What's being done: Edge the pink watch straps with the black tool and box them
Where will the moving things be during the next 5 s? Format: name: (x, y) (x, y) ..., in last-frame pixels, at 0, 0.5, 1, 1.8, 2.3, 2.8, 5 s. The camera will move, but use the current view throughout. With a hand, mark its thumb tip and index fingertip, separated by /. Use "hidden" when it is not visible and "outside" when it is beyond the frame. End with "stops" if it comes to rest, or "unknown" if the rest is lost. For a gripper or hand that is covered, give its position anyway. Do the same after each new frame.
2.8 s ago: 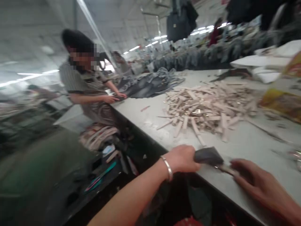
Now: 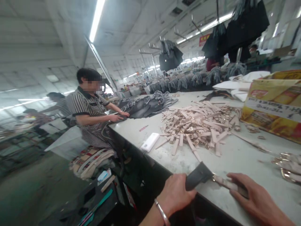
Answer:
black edging tool: (198, 176) (195, 171) (192, 167) (194, 170) (193, 170) (193, 170) hidden
pink strap with buckle: (229, 185) (219, 177) (215, 172) outside hidden hidden hidden
right hand: (229, 189)/(225, 177) (230, 187)/(224, 181) (216, 181)/(211, 169) outside/(292, 156) outside/(296, 153) (300, 184)/(287, 152) unknown

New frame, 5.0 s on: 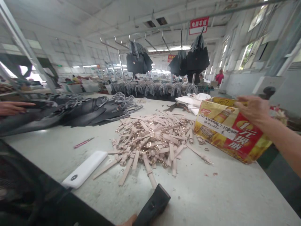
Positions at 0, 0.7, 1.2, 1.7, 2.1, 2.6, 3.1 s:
black edging tool: hidden (155, 212) (153, 216) outside (169, 217) (159, 224) outside
pink strap with buckle: (198, 154) (200, 177) (201, 200) (190, 217) (191, 220) (190, 225) (187, 224)

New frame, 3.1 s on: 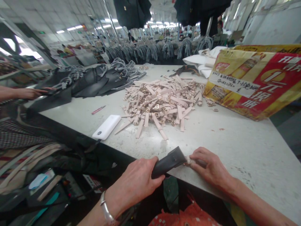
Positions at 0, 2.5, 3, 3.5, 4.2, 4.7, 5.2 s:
black edging tool: (168, 163) hidden (166, 190) (164, 196) (167, 165) (168, 164) (169, 160)

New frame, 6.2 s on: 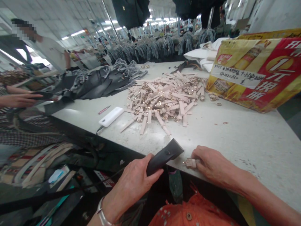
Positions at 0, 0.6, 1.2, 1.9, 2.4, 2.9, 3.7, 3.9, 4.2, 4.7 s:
black edging tool: (164, 157) (160, 159) (168, 156) (168, 155) (177, 164) (186, 160) (185, 153) (173, 145) (171, 153) (168, 154)
pink strap with buckle: (194, 164) (183, 157) (191, 156) (194, 157) (200, 158) (204, 158) (205, 159) (199, 157) stops
left hand: (160, 170)/(154, 170) (156, 173)/(149, 173) (163, 167)/(158, 165) (163, 167)/(158, 166) (167, 177)/(164, 173) (178, 170)/(175, 164) (177, 162)/(172, 159) (167, 155)/(162, 154) (164, 162)/(159, 160) (162, 164)/(157, 163)
right hand: (198, 163)/(195, 165) (189, 156)/(178, 158) (195, 157)/(190, 157) (198, 160)/(193, 156) (201, 162)/(194, 157) (204, 162)/(194, 143) (205, 161)/(196, 141) (208, 163)/(196, 141) (207, 163)/(195, 144) (206, 162)/(196, 149)

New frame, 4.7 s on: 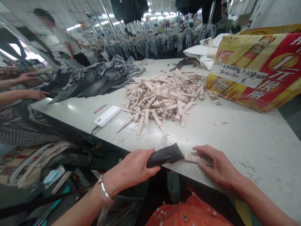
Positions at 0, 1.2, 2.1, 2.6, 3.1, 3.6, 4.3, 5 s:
black edging tool: (164, 156) (167, 153) (139, 155) (151, 159) (156, 148) (158, 148) (171, 148) (168, 146)
pink strap with buckle: (197, 159) (190, 154) (241, 128) stops
pink strap with buckle: (160, 123) (160, 123) (157, 122) (180, 148) (180, 149) (178, 148) (187, 149) (187, 149)
left hand: (157, 167)/(153, 165) (161, 165)/(158, 163) (135, 169)/(133, 168) (147, 175)/(143, 171) (150, 158)/(147, 159) (152, 159)/(149, 158) (162, 158)/(159, 155) (160, 156)/(156, 154)
right hand: (203, 164)/(193, 151) (191, 158)/(190, 156) (162, 128)/(166, 127) (194, 151)/(190, 151) (193, 153)/(188, 150) (184, 152)/(179, 147) (188, 153)/(182, 149) (188, 152)/(185, 149)

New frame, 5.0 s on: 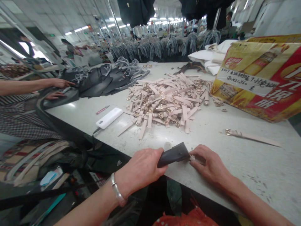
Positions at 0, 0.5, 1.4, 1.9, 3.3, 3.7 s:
black edging tool: (173, 154) (167, 157) (177, 156) (160, 154) (166, 163) (163, 163)
pink strap with buckle: (193, 158) (193, 158) (194, 158) (186, 158) (184, 164) (186, 162)
left hand: (165, 165)/(161, 162) (159, 168)/(154, 165) (169, 168)/(164, 165) (153, 167)/(149, 166) (159, 175)/(155, 171) (155, 175)/(151, 172)
right hand: (193, 162)/(190, 158) (194, 161)/(191, 157) (194, 160)/(191, 158) (193, 157)/(191, 157) (188, 162)/(190, 165) (189, 153)/(190, 156)

